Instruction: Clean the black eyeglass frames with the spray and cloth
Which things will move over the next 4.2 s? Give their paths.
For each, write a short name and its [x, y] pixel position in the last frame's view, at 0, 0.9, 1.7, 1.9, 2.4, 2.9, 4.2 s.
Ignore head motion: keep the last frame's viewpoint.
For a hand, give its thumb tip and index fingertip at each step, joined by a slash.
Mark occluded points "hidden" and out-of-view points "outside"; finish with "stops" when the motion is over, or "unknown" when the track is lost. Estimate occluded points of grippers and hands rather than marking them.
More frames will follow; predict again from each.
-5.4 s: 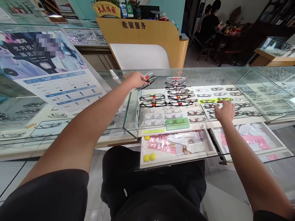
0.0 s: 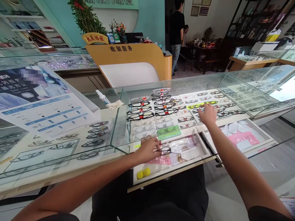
thin clear-rimmed eyeglasses: hidden [140, 86] [140, 92] [141, 91] [140, 93] [141, 93] [135, 93]
right hand: [200, 109]/[201, 107] [200, 108]/[200, 107] [200, 109]/[200, 108] [200, 109]/[200, 108] [200, 109]/[200, 108] [200, 109]/[200, 108] [226, 115]/[228, 113]

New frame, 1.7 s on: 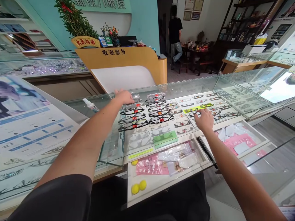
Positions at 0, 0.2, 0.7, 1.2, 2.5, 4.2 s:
thin clear-rimmed eyeglasses: [134, 98] [135, 97] [134, 99] [135, 100] [128, 101] [128, 101]
left hand: [134, 104]/[132, 103] [135, 104]/[132, 103] [138, 99]/[131, 102] [141, 97]/[133, 98] [129, 188]/[122, 164] [115, 156]/[107, 145]
right hand: [197, 114]/[197, 113] [197, 114]/[197, 113] [196, 114]/[197, 113] [197, 114]/[197, 113] [224, 121]/[225, 117] unknown

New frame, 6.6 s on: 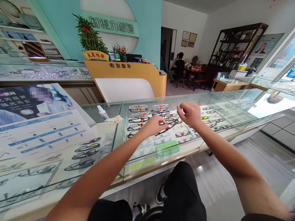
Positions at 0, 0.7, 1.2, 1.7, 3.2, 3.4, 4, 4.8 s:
black eyeglasses with red tag: [167, 126] [131, 107] [131, 107] [131, 106] [135, 106] [127, 104] [132, 106] [142, 106]
left hand: [166, 125]/[164, 127] [130, 107]/[129, 109] [133, 109]/[132, 109] [131, 107]/[129, 107] [134, 110]/[133, 109] [129, 107]/[128, 108] [135, 113]/[133, 111] [117, 113]/[112, 110]
right hand: [177, 107]/[181, 114] [130, 108]/[135, 113] [132, 110]/[136, 112] [145, 103]/[145, 105] [145, 111]/[144, 103] [144, 110]/[144, 107] [132, 118]/[130, 110] [138, 113]/[139, 108]

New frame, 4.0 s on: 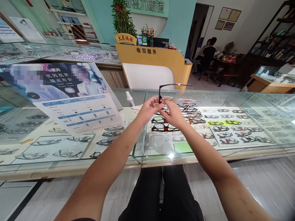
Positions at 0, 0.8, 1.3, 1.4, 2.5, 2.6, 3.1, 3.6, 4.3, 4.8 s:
black eyeglasses with red tag: [161, 97] [170, 98] [173, 95] [173, 96] [171, 96] [168, 97] [166, 100] [163, 103] [172, 97] [175, 95]
small white spray bottle: [130, 99] [129, 98] [127, 97] [132, 94] [148, 101] [146, 102] [147, 102] [154, 103] [162, 106] [138, 96]
left hand: [165, 106]/[161, 102] [143, 102]/[138, 97] [137, 100]/[133, 91] [138, 97]/[139, 89] [143, 89]/[152, 98] [136, 85]/[148, 101] [142, 88]/[151, 104] [155, 93]/[157, 106] [164, 101]/[161, 113] [143, 96]/[141, 95]
right hand: [159, 111]/[158, 101] [166, 106]/[166, 100] [168, 104]/[167, 98] [168, 104]/[168, 97] [168, 104]/[164, 98] [168, 106]/[163, 99] [166, 109]/[161, 104] [164, 111]/[159, 108] [172, 103]/[166, 98] [175, 101]/[169, 95]

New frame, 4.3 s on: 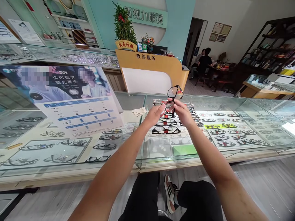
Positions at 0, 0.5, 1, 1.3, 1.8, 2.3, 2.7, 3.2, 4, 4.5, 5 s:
black eyeglasses with red tag: [172, 99] [176, 98] [174, 99] [174, 99] [173, 100] [173, 100] [174, 100] [173, 100] [174, 100] [169, 103] [164, 107]
small white spray bottle: [163, 109] [137, 99] [131, 102] stops
cream cleaning cloth: [139, 112] [139, 112] [139, 112] [139, 112] [140, 113] [141, 113] [141, 114] [139, 116] [139, 114] [142, 104] [145, 102]
left hand: [165, 103]/[161, 115] [143, 99]/[141, 98] [135, 104]/[132, 100] [135, 105]/[131, 101] [145, 107]/[146, 105] [142, 113]/[143, 107] [142, 117]/[141, 111] [138, 118]/[141, 113] [142, 111]/[139, 109] [146, 99]/[143, 99] unknown
right hand: [173, 105]/[166, 100] [175, 103]/[170, 98] [174, 104]/[169, 99] [174, 104]/[169, 100] [174, 105]/[168, 101] [174, 105]/[169, 101] [174, 105]/[169, 101] [174, 105]/[169, 101] [174, 105]/[169, 101] [169, 109]/[164, 106] [165, 113]/[160, 112]

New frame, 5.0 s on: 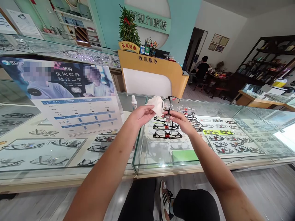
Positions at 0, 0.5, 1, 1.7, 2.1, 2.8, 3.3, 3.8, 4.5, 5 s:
cream cleaning cloth: [154, 105] [157, 105] [159, 103] [163, 107] [162, 109] [162, 106] [163, 105] [166, 108] [163, 107] [165, 106]
right hand: [168, 117]/[163, 115] [169, 116]/[163, 115] [169, 116]/[163, 115] [168, 118]/[163, 118] [168, 118]/[163, 121] [169, 117]/[163, 120] [170, 115]/[165, 118] [169, 117]/[166, 122] [167, 121]/[163, 126] [173, 114]/[170, 123]

